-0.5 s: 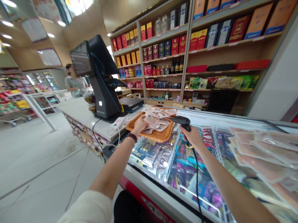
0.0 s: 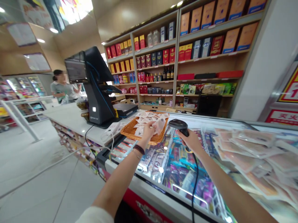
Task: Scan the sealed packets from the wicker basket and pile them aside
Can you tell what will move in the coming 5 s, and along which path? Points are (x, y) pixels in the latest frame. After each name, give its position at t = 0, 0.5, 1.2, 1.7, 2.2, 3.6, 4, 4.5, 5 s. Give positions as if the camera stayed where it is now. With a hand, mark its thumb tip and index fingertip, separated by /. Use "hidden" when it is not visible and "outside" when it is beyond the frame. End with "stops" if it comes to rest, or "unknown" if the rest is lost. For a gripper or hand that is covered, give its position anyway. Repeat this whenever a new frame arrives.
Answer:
black handheld barcode scanner: (180, 126) (192, 126) (191, 129) (249, 129) outside (180, 121) (180, 122) (178, 123) (170, 128)
sealed translucent packet: (159, 125) (173, 124) (173, 125) (188, 125) (239, 140) hidden hidden hidden hidden
sealed translucent packet: hidden (143, 132) (143, 132) (143, 132) (143, 132) (139, 130) (141, 128) (154, 120) (155, 120)
left hand: (157, 126)/(157, 123) (170, 124)/(169, 124) (169, 127)/(169, 126) (188, 126)/(184, 124) (225, 138)/(226, 132) (144, 136)/(143, 128) (145, 130)/(146, 126) (149, 122)/(149, 122) (154, 124)/(149, 120)
right hand: (176, 131)/(181, 137) (188, 131)/(193, 140) (188, 134)/(192, 140) (242, 133)/(247, 143) outside (177, 126)/(182, 133) (177, 126)/(180, 132) (175, 127)/(179, 133) (169, 133)/(174, 138)

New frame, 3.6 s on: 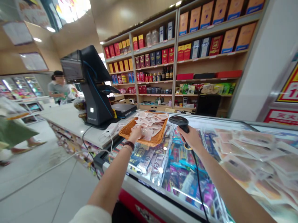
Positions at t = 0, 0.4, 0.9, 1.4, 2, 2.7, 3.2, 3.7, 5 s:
black handheld barcode scanner: (180, 122) (180, 123) (178, 124) (170, 129) (172, 128) (237, 124) (278, 137) (254, 135) (168, 130)
sealed translucent packet: (138, 131) (140, 129) (154, 121) (154, 120) (154, 120) (181, 117) (198, 128) (216, 141) (216, 141)
left hand: (143, 137)/(142, 129) (144, 131)/(145, 127) (148, 123)/(148, 123) (154, 125)/(148, 121) (153, 125)/(148, 121) (175, 121)/(169, 117) unknown
right hand: (177, 127)/(182, 134) (176, 127)/(180, 133) (175, 128)/(179, 134) (169, 134)/(173, 139) (170, 134)/(175, 138) (230, 129)/(238, 138) (267, 140)/(274, 153) (246, 139)/(252, 150) (165, 134)/(170, 139)

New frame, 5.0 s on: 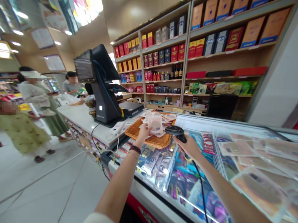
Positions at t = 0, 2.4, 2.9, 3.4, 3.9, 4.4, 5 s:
black handheld barcode scanner: (176, 132) outside (256, 130) (192, 123) (181, 125) (179, 127) (172, 129)
sealed translucent packet: hidden (146, 132) (146, 132) (146, 132) (148, 131) (150, 128) (153, 125)
right hand: (173, 137)/(178, 142) outside (245, 134)/(251, 147) (187, 126)/(192, 134) (176, 129)/(181, 137) (175, 131)/(180, 138) (169, 134)/(175, 141)

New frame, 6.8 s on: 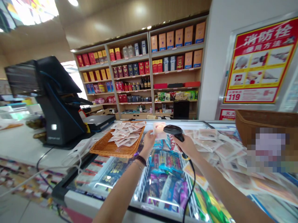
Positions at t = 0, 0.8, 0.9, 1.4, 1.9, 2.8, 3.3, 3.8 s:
black handheld barcode scanner: (175, 131) (176, 130) (184, 126) (238, 126) (217, 127) (155, 127) (154, 130) (151, 133)
sealed translucent packet: (159, 131) (156, 131) (157, 130) (189, 127) (184, 135) hidden hidden hidden
left hand: (158, 134)/(155, 132) (156, 134)/(152, 132) (157, 133)/(153, 130) (189, 127)/(187, 128) (172, 137)/(174, 139) unknown
right hand: (171, 136)/(176, 143) (172, 135)/(176, 141) (179, 130)/(185, 137) (228, 128)/(236, 137) (210, 131)/(216, 140) (151, 131)/(156, 137) (150, 134)/(155, 140) (147, 138)/(153, 144)

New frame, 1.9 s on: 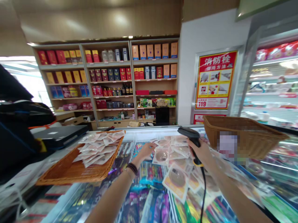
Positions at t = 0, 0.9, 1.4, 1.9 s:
black handheld barcode scanner: (190, 134) (134, 139) (132, 142) (128, 146)
right hand: (185, 138)/(191, 147) (128, 144)/(134, 149) (127, 147)/(133, 153) (123, 153)/(130, 158)

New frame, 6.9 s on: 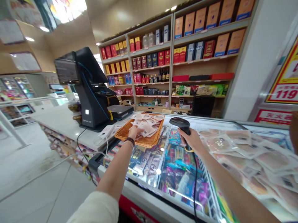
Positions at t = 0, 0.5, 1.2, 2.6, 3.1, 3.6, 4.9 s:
black handheld barcode scanner: (181, 124) (192, 130) (188, 137) (232, 129) (201, 127) (168, 131) (189, 139)
sealed translucent packet: hidden (157, 120) (167, 129) (207, 138) (197, 146) (197, 146) hidden
right hand: (177, 129)/(182, 136) (186, 135)/(192, 142) (184, 143)/(191, 150) (224, 133)/(229, 143) (195, 131)/(200, 139) (164, 136)/(170, 141) (185, 143)/(190, 152)

